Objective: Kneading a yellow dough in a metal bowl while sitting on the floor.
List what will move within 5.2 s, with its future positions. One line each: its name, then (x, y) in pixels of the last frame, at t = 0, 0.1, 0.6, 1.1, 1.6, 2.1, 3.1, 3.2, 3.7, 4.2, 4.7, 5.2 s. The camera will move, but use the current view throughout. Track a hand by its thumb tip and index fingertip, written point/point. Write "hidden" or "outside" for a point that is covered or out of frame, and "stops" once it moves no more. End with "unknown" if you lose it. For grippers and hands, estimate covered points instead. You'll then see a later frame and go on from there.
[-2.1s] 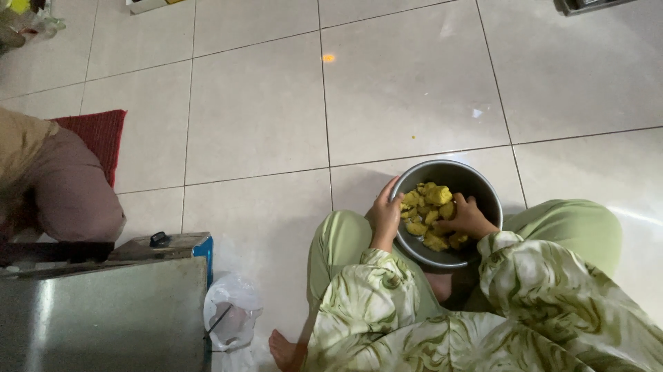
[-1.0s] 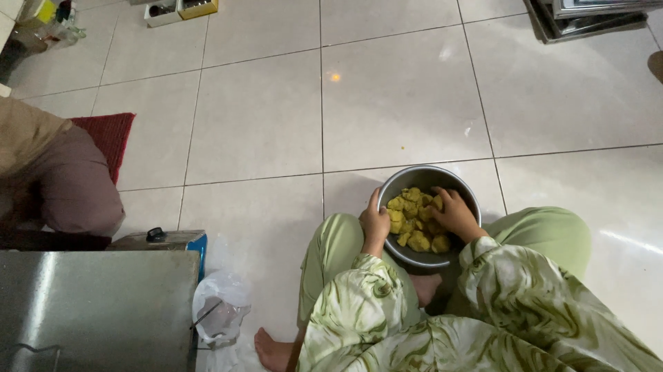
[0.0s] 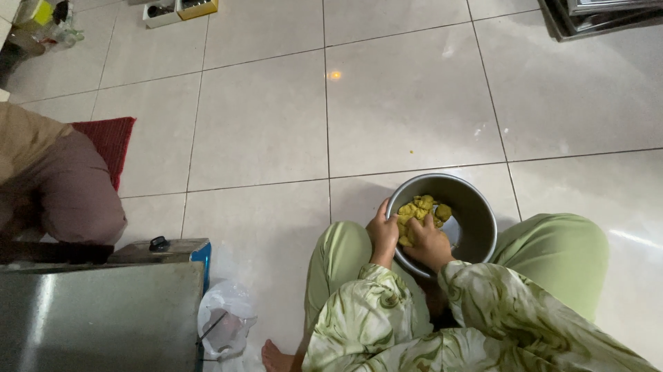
round metal mixing bowl: (441, 225) (439, 223) (437, 222) (437, 217) (437, 217) (438, 223) (436, 219) (438, 215) (426, 215) (410, 211) (405, 208) (422, 204)
yellow dough: (421, 219) (419, 216) (422, 224) (421, 222) (420, 220) (423, 220) (423, 218) (425, 216) (413, 213) (400, 211) (393, 208) (408, 202)
left hand: (395, 212)/(390, 198) (395, 212)/(391, 197) (394, 208)/(390, 194) (389, 205)/(385, 192) (392, 203)/(389, 193) (395, 203)/(389, 194) (395, 200)/(389, 191) (395, 200)/(389, 190) (429, 235)/(430, 209) (414, 221)/(423, 205) (406, 212)/(408, 192) (418, 220)/(428, 199)
right hand: (407, 249)/(412, 226) (407, 242)/(414, 221) (421, 219)/(427, 198) (442, 253)/(417, 221) (427, 246)/(399, 213) (426, 228)/(418, 207) (416, 253)/(419, 219) (410, 245)/(411, 215) (437, 226)/(429, 213) (432, 225)/(434, 221) (427, 220)/(432, 219) (444, 219)/(447, 216)

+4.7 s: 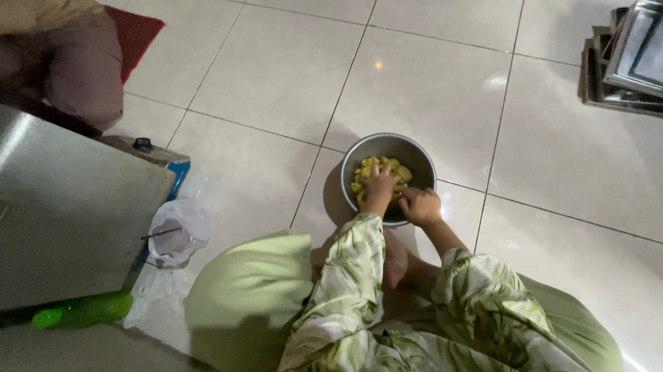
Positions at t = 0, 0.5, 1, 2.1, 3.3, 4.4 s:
round metal mixing bowl: (388, 180) (406, 184) (410, 207) (398, 206) stops
yellow dough: (379, 182) (395, 182) (402, 195) (393, 208) (390, 206) (391, 212)
left hand: (389, 190)/(398, 172) (397, 202)/(414, 187) (406, 213)/(408, 211) (409, 201)/(409, 187) (413, 229)/(419, 205) (409, 218)/(415, 195)
right hand: (403, 198)/(408, 200) (419, 204)/(424, 203) (415, 207)/(423, 212) (419, 208)/(416, 201) (439, 205)/(442, 194) (440, 203)/(442, 191)

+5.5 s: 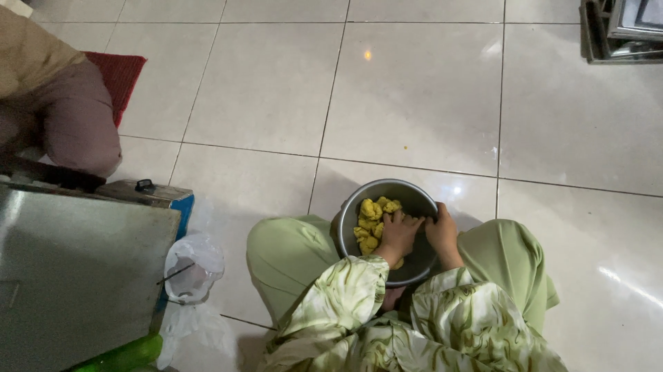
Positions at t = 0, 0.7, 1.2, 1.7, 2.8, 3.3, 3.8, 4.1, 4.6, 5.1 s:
round metal mixing bowl: (391, 232) (390, 236) (390, 227) (391, 239) (394, 242) (394, 241) (393, 242) (392, 243) stops
yellow dough: (379, 225) (383, 231) (381, 221) (387, 239) (391, 248) (395, 252) (393, 252) (392, 250) (396, 252) (400, 254)
left hand: (408, 241)/(420, 218) (394, 265)/(394, 234) (397, 230)/(405, 220) (405, 233)/(399, 215) (408, 254)/(408, 233) (397, 226)/(389, 233) (403, 232)/(397, 230) (408, 252)/(410, 225) (402, 251)/(396, 251) (399, 247)/(394, 243)
right hand: (430, 218)/(431, 205) (432, 222)/(431, 207) (433, 220)/(435, 207) (432, 226)/(429, 206) (435, 225)/(431, 207) stops

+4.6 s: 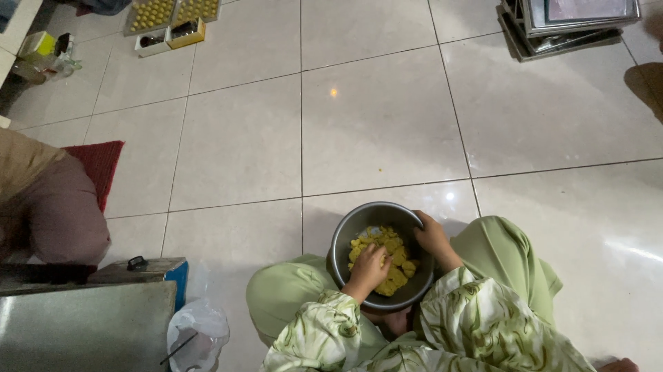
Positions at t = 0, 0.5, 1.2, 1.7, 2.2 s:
left hand: (388, 258)/(383, 259) (385, 255)/(379, 252) (391, 254)/(386, 237) (389, 258)/(380, 246) (388, 223)/(377, 221)

